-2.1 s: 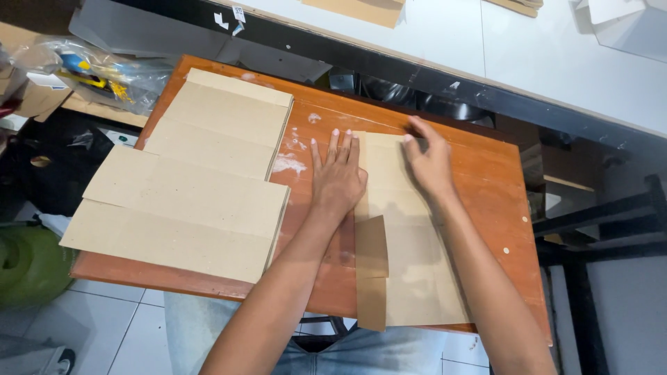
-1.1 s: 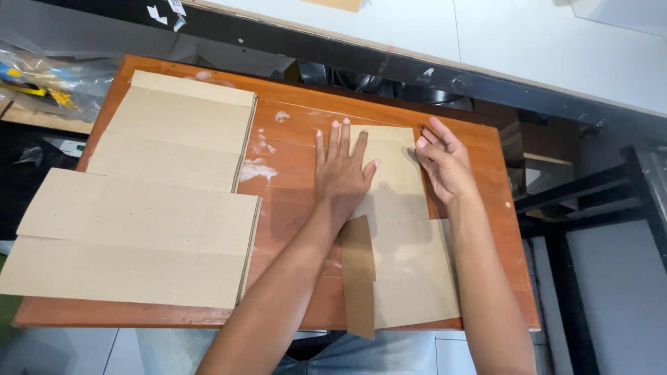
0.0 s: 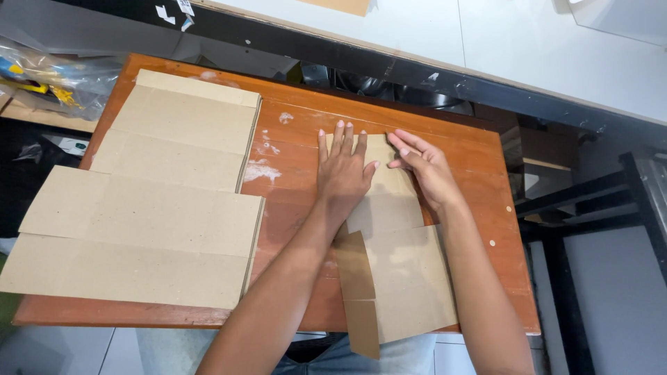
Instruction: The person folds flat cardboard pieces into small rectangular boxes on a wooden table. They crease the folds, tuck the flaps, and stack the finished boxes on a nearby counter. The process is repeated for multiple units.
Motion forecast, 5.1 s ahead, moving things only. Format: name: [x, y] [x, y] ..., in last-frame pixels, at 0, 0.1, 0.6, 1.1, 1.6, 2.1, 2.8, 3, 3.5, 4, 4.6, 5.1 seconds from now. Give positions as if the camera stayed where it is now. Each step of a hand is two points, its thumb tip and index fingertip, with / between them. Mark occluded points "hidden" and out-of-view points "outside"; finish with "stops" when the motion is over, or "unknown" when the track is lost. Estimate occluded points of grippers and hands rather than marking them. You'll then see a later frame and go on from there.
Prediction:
brown cardboard box blank with side flaps: [392, 237] [392, 237] [391, 236] [389, 235] [388, 237] [389, 233] [387, 235] [388, 233] [390, 234] [382, 235] stops
left hand: [378, 162]/[365, 135] [383, 165]/[376, 130] [387, 165]/[383, 143] [384, 164]/[383, 143] [384, 166]/[382, 143] [384, 167]/[385, 138] [392, 168]/[381, 149] [390, 171]/[381, 148] [389, 169]/[389, 150] [392, 177]/[389, 150] [390, 179]/[392, 155] [398, 192]/[392, 156]
right hand: [400, 152]/[397, 129] [392, 154]/[389, 131] [402, 144]/[397, 126] [380, 157]/[384, 144] [384, 168]/[384, 153] [410, 169]/[416, 142] [394, 171]/[384, 158] [397, 158]/[402, 129] [393, 171]/[387, 171] [389, 232]/[401, 202] [392, 225]/[385, 206] [387, 222]/[397, 190]

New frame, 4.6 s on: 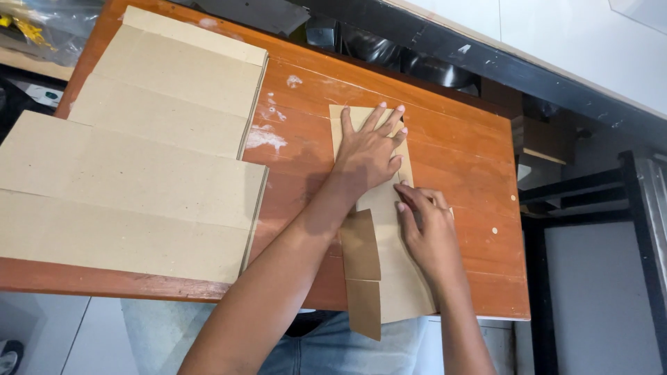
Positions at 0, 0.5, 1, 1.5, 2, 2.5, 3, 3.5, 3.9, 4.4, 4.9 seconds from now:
left hand: [403, 158]/[406, 133] [411, 172]/[406, 133] [408, 174]/[408, 136] [410, 175]/[406, 134] [419, 174]/[406, 133] [422, 176]/[406, 133] [417, 175]/[405, 133] [412, 218]/[426, 170] [407, 216]/[429, 161] stops
right hand: [402, 206]/[396, 185] [399, 202]/[409, 169] [395, 239]/[413, 205] [428, 265]/[464, 236] [451, 242]/[475, 234] [462, 236]/[472, 236] [442, 236]/[433, 233] [400, 267]/[396, 253] [409, 237]/[425, 204] [409, 268]/[416, 232] [423, 321]/[438, 284]

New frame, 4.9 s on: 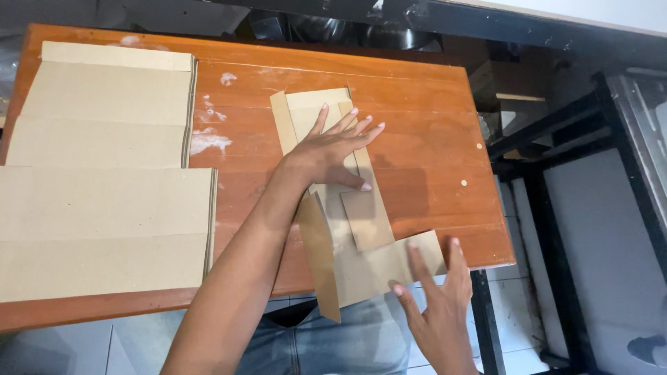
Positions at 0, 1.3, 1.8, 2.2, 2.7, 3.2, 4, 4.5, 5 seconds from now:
brown cardboard box blank with side flaps: [342, 202] [339, 201] [345, 202] [336, 201] [321, 192] [324, 177] [329, 171] [349, 179] [348, 179]
left hand: [370, 191]/[382, 127] [368, 191]/[381, 148] [383, 161]/[395, 129] [319, 296]/[340, 238] [330, 298]/[304, 239] [289, 202]/[273, 160] [292, 197]/[248, 142] [297, 169]/[286, 121] [310, 175]/[300, 135]
right hand: [397, 286]/[407, 247] [394, 304]/[396, 261] [432, 308]/[428, 310] [379, 295]/[380, 283] [381, 260]/[378, 205] [393, 196]/[390, 162] [375, 208]/[375, 153] [381, 181]/[389, 140] [376, 186]/[409, 135]

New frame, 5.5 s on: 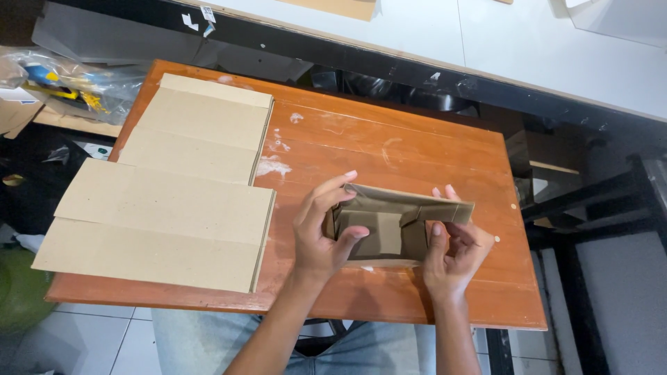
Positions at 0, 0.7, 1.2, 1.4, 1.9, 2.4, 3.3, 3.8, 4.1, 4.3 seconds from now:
brown cardboard box blank with side flaps: [391, 224] [388, 226] [391, 235] [393, 239] [391, 232] [401, 244] [392, 252] [389, 249] stops
left hand: [371, 232]/[355, 193] [370, 228]/[344, 218] [362, 223]/[364, 202] [361, 217]/[363, 197] [361, 199]/[350, 170] [350, 235]/[360, 218] [365, 305]/[368, 301] [342, 281]/[363, 274] [340, 276]/[360, 269] [339, 274]/[359, 267]
right hand: [432, 227]/[451, 221] [432, 260]/[425, 229] [443, 216]/[472, 205] [447, 226]/[473, 182] [410, 293]/[424, 226] [417, 267]/[437, 225] [420, 254]/[424, 226] [434, 285]/[442, 249] [431, 283]/[437, 249] [434, 285]/[445, 258]

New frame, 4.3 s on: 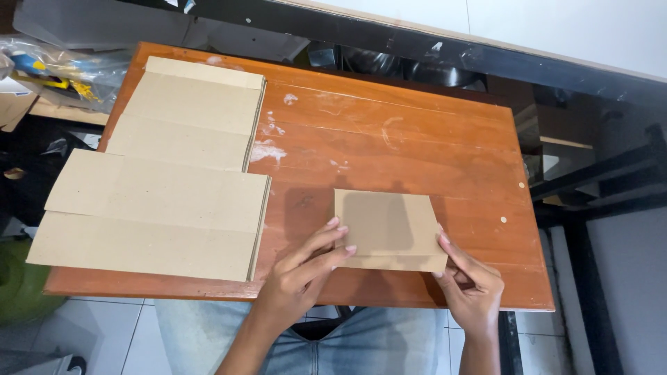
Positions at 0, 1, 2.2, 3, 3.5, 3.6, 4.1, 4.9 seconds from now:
brown cardboard box blank with side flaps: [388, 229] [390, 226] [385, 221] outside outside outside outside outside
left hand: [334, 261]/[353, 252] [329, 249]/[347, 239] [351, 279]/[358, 176] [48, 184]/[50, 147] [114, 207]/[98, 188] [118, 206]/[106, 189] [124, 210]/[116, 190] [116, 211]/[111, 191]
right hand: [434, 267]/[446, 239] [444, 272]/[438, 253] [424, 274]/[441, 173] [186, 44]/outside outside outside outside outside

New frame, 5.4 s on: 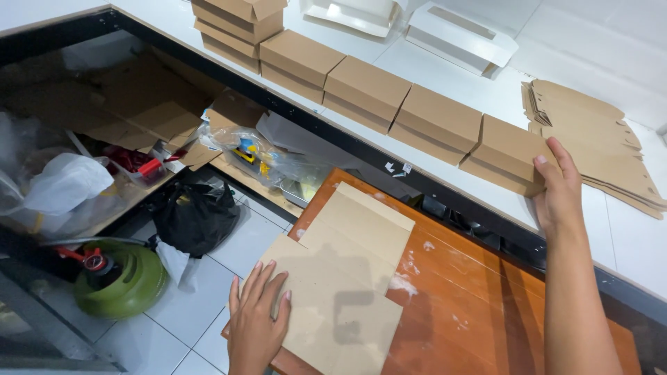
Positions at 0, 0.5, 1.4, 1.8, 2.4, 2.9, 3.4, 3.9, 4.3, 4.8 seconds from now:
brown cardboard box blank with side flaps: [240, 12] [240, 12] [214, 12] [215, 14] hidden hidden hidden hidden hidden hidden
flat brown cardboard sheet: [339, 276] [339, 276] [339, 276] [339, 276] [339, 276] [336, 280] [335, 278] [346, 246] [602, 312] outside
folded brown cardboard box: [505, 154] [488, 151] [460, 150] stops
folded brown cardboard box: [436, 124] [436, 124] [393, 113] [388, 120] stops
folded brown cardboard box: [365, 94] [365, 94] [327, 81] [323, 88] [323, 88] [323, 88] [323, 88] [323, 88] [323, 88] hidden
folded brown cardboard box: [299, 65] [299, 65] [264, 52] [261, 62] [261, 62] [261, 62] [261, 62] [261, 62] hidden hidden
folded brown cardboard box: [229, 46] [229, 46] [200, 35] [198, 37] [198, 37] [198, 37] [198, 37] hidden hidden hidden
left hand: [287, 294]/[288, 277] [285, 294]/[287, 278] [285, 294]/[287, 277] [285, 294]/[288, 278] [281, 342]/[308, 316] [292, 331]/[303, 326] [292, 344]/[310, 302] outside/[353, 356] outside/[350, 355] outside
right hand: [539, 157]/[548, 139] [515, 155]/[526, 135] [484, 153]/[495, 135] [492, 154]/[523, 135] outside/[340, 348] [352, 356]/[338, 350] [349, 357]/[339, 339] [405, 289]/[382, 270] outside outside

